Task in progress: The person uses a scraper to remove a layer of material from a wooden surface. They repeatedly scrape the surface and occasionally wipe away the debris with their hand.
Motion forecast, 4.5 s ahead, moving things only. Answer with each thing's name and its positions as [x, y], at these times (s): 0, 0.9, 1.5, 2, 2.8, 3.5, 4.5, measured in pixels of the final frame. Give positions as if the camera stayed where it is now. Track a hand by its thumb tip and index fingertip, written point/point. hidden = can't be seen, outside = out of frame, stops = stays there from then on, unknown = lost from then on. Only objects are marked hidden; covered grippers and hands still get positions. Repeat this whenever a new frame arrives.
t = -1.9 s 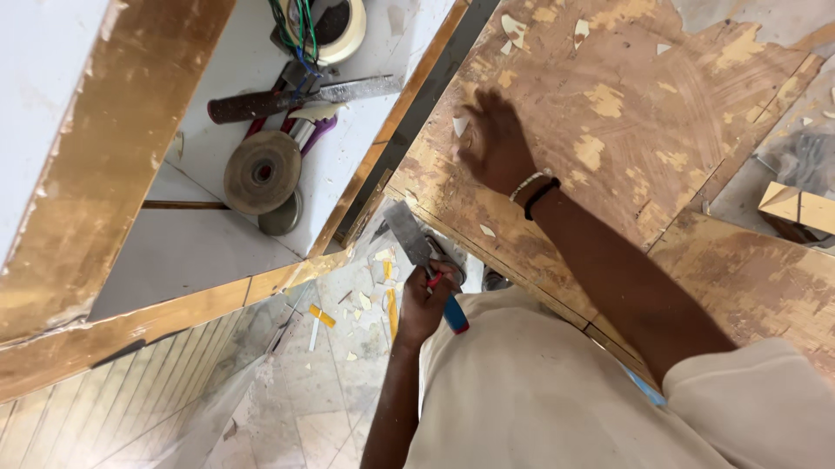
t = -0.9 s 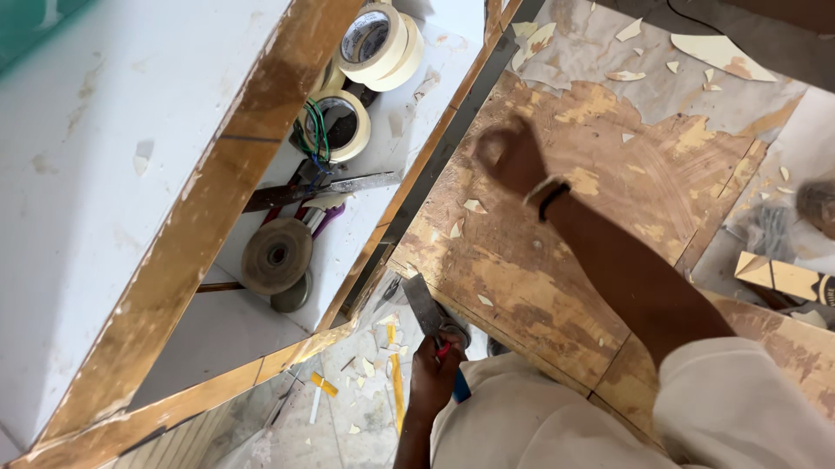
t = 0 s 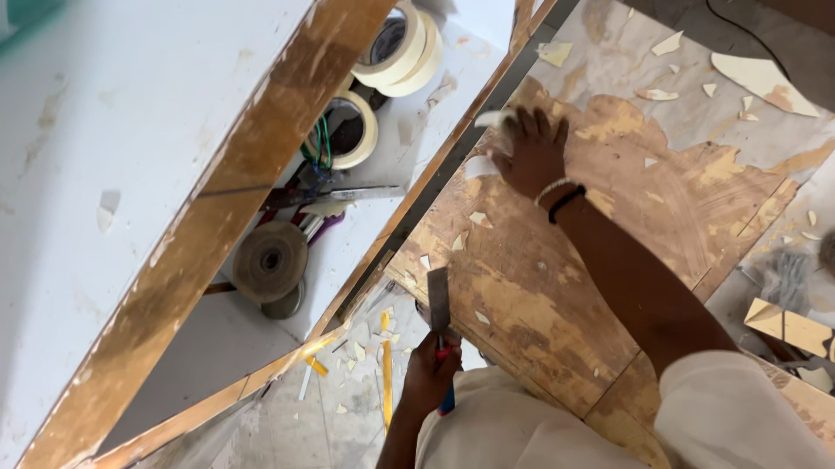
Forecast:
chisel with blue and red handle: [441, 341] [436, 347] [453, 366] [459, 391] [523, 365] [549, 287] [569, 279]
long grey laminate strip: [480, 167] [509, 203] [564, 273] [575, 304] [563, 281] [562, 168] [562, 168]
curved grey laminate piece: [493, 120] hidden hidden hidden [561, 152] stops
left hand: [457, 349]/[454, 345] [451, 357]/[448, 354] [461, 379]/[460, 374] [468, 405]/[466, 401] [529, 365]/[532, 379] [542, 285]/[557, 288] [568, 269]/[588, 285]
right hand: [495, 152]/[512, 117] [512, 234]/[512, 228] [529, 314]/[522, 302] [599, 307]/[594, 293] [579, 308]/[584, 295] [553, 277]/[549, 263] [578, 313]/[587, 279]

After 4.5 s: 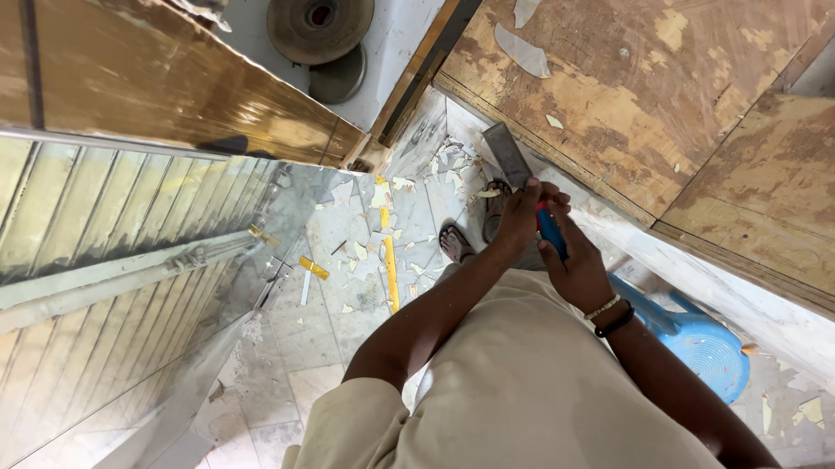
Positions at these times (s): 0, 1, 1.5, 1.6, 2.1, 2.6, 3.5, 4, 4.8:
chisel with blue and red handle: [532, 195] [507, 164] [489, 148] [491, 161] [512, 163] [624, 122] outside outside outside
left hand: [531, 179]/[555, 195] [506, 147]/[527, 176] [486, 124]/[512, 156] [489, 139]/[511, 172] [481, 146]/[505, 172] [529, 182]/[520, 172] [810, 93]/[804, 58] outside outside
right hand: [542, 243]/[554, 201] [517, 221]/[523, 181] [503, 199]/[505, 157] [497, 205]/[500, 163] [530, 216]/[535, 174] [632, 158]/[595, 142] [668, 72]/[676, 48] outside outside

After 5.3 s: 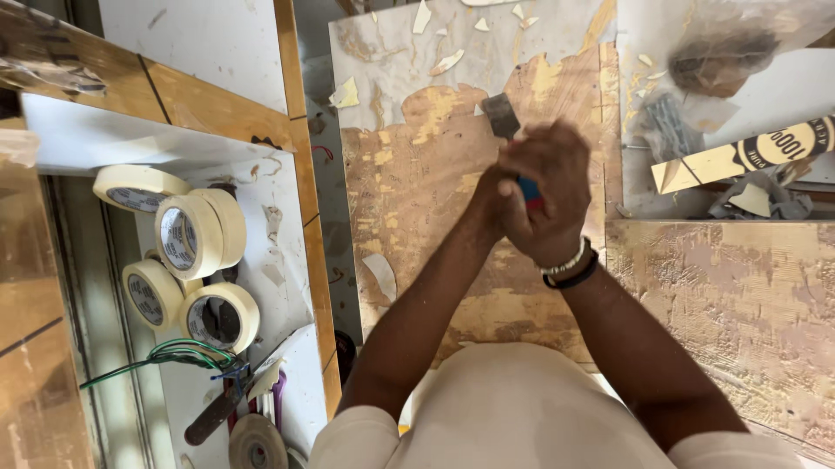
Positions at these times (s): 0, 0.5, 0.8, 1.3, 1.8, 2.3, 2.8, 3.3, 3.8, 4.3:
chisel with blue and red handle: [515, 150] [511, 182] [513, 175] [521, 147] [519, 180] [523, 157] [524, 141] [507, 151] [513, 163] [515, 104]
large cream triangular laminate shard: [509, 47] [509, 47] [509, 47] [509, 47] [509, 47] [509, 47] [509, 47] [509, 47] [509, 47] outside
left hand: [543, 186]/[546, 177] [519, 179]/[530, 198] [519, 180]/[527, 198] [522, 120]/[545, 137] [555, 226]/[506, 188] [565, 217]/[516, 174] [566, 190]/[520, 144] [548, 187]/[502, 137] [550, 217]/[507, 176] [513, 168]/[496, 146]
right hand: [503, 180]/[504, 165] [519, 226]/[518, 217] [512, 221]/[510, 216] [499, 152]/[497, 146] [512, 214]/[512, 191] [518, 210]/[511, 189] [510, 180]/[513, 164] [507, 162]/[511, 137] [514, 196]/[510, 174] [493, 156]/[496, 130]

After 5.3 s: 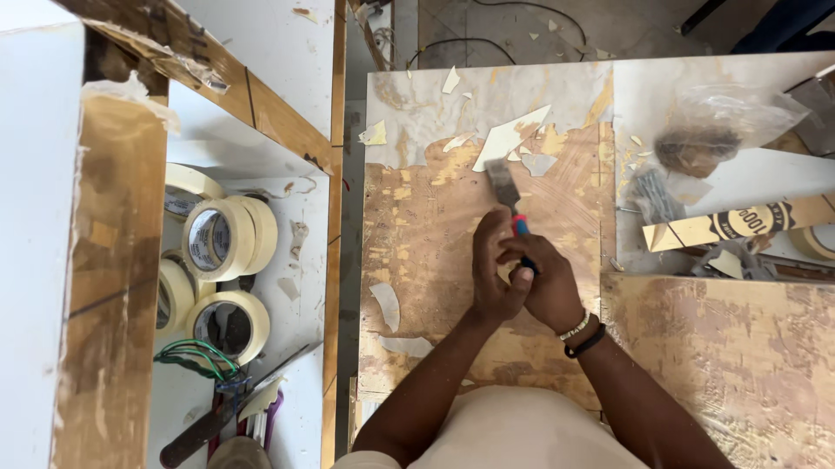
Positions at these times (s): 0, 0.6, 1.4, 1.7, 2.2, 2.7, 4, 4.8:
chisel with blue and red handle: [515, 216] [498, 194] [489, 201] [482, 199] [485, 197] [494, 201] hidden hidden
large cream triangular laminate shard: [511, 135] [490, 130] stops
left hand: [525, 268]/[501, 222] [516, 209]/[520, 204] [492, 219]/[512, 225] [483, 217]/[503, 222] [509, 211]/[516, 223] [514, 225]/[516, 206] [469, 346]/[444, 330] unknown
right hand: [514, 269]/[506, 242] [500, 223]/[493, 214] [500, 237]/[487, 227] [495, 238]/[482, 229] [510, 231]/[498, 217] [504, 220]/[495, 219] unknown

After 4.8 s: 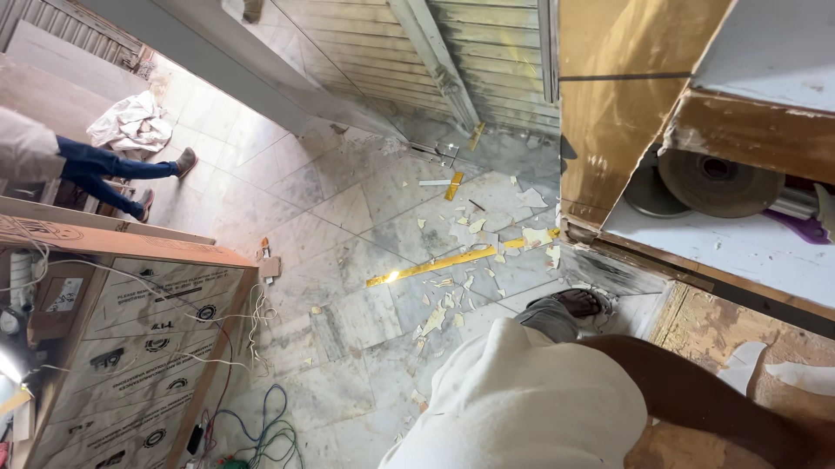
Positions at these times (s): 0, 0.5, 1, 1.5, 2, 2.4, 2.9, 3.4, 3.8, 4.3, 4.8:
right hand: [650, 366]/[658, 360] outside outside outside outside unknown

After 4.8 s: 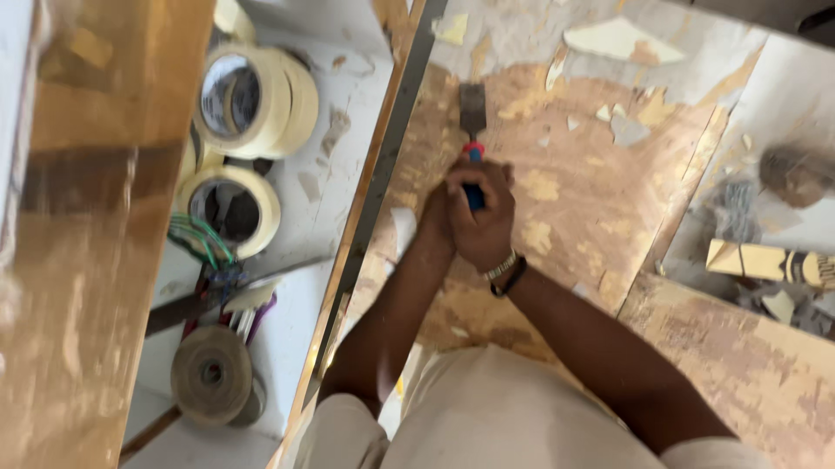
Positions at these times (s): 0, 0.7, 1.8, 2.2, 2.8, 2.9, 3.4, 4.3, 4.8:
chisel with blue and red handle: [474, 149] [468, 154] [491, 166] [648, 226] [719, 223] [719, 205] [709, 159] [707, 123] [692, 122]
left hand: [458, 179]/[479, 174] [458, 181]/[485, 173] [501, 174]/[516, 174] [656, 293]/[652, 236] [633, 193]/[646, 142] [632, 185]/[641, 142] [724, 227]/[756, 180] [729, 138]/[705, 151] [717, 125]/[695, 139]
right hand: [455, 186]/[454, 181] [449, 212]/[450, 193] [512, 201]/[516, 184] [633, 243]/[632, 229] [699, 263]/[723, 224] [701, 257]/[730, 218] [741, 205]/[759, 181] [784, 170]/[742, 155] [815, 218]/[807, 170]

